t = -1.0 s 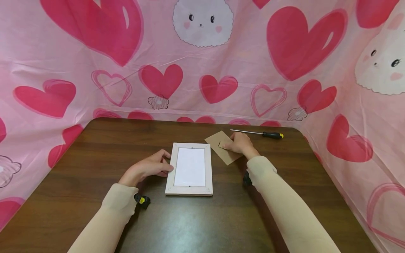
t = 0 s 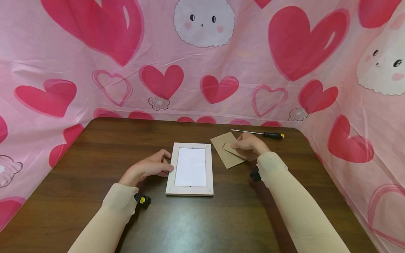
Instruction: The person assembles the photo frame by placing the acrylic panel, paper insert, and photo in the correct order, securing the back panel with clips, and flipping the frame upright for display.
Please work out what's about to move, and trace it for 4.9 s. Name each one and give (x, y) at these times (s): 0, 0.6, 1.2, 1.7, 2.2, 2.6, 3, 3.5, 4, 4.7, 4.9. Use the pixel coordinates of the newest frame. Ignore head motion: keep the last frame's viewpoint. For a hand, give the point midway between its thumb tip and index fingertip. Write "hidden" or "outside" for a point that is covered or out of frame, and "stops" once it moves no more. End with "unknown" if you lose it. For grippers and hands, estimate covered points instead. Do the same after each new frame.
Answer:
brown cardboard back panel with stand: (228, 150) (231, 151) (230, 148) (214, 148) (197, 159) (193, 162) (192, 163) stops
right hand: (235, 146) (240, 149) (238, 146) (223, 144) (206, 155) (202, 158) (200, 158) (199, 160) (199, 162) (201, 156) (201, 158)

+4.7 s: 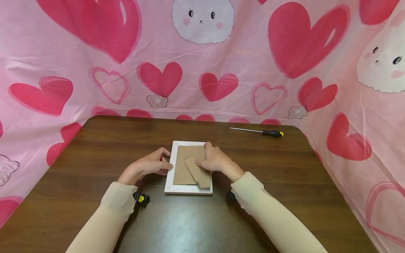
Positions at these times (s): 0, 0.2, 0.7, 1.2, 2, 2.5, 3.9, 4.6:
screwdriver with black and yellow handle: (256, 131) (256, 131) (256, 131) (256, 131) (256, 131) (256, 132) (256, 135) (237, 141)
right hand: (200, 155) (200, 156) (201, 156) (200, 156) (224, 137) (268, 132) (266, 139) (240, 143)

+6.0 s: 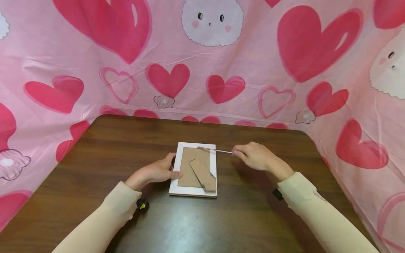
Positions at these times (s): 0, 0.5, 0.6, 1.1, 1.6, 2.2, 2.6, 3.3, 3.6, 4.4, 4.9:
screwdriver with black and yellow handle: (229, 153) (229, 152) (229, 152) (229, 152) (228, 151) (227, 153) (227, 152) (222, 157) (221, 159) (219, 161) (218, 161)
right hand: (234, 155) (234, 156) (234, 155) (234, 155) (230, 155) (228, 157) (227, 158) (224, 163) (223, 163) (223, 166) (227, 166)

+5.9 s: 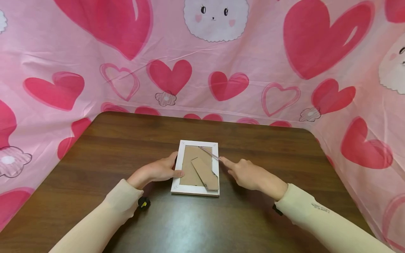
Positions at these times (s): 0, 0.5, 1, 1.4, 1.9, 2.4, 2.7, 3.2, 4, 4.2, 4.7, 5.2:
screwdriver with black and yellow handle: (220, 160) (220, 161) (219, 162) (220, 162) (224, 160) (216, 167) (213, 167) (212, 167) (210, 167) (212, 169) stops
right hand: (224, 168) (225, 168) (226, 169) (224, 168) (227, 167) (220, 174) (216, 172) (215, 171) (214, 176) stops

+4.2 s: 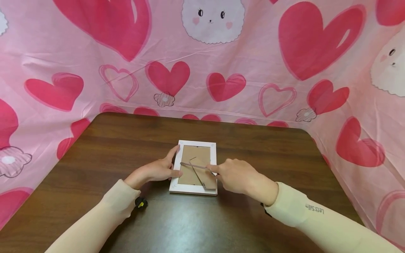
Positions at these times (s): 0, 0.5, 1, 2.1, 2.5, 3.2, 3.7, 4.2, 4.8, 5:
screwdriver with black and yellow handle: (209, 168) (210, 170) (210, 171) (211, 173) (211, 173) (211, 174) (210, 171) (221, 169) (231, 180) (230, 181)
right hand: (213, 176) (213, 177) (213, 177) (214, 179) (214, 180) (214, 180) (213, 177) (227, 175) (243, 185) (243, 186)

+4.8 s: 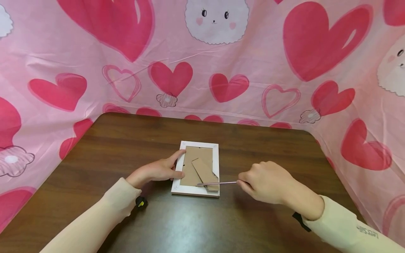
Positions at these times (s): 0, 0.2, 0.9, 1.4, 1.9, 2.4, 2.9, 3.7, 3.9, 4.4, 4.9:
screwdriver with black and yellow handle: (234, 182) (233, 183) (233, 184) (232, 185) (232, 185) (229, 185) (226, 183) (222, 180) stops
right hand: (246, 187) (246, 188) (244, 189) (243, 190) (243, 191) (240, 190) (236, 187) (232, 183) (232, 183) (230, 181) (233, 184)

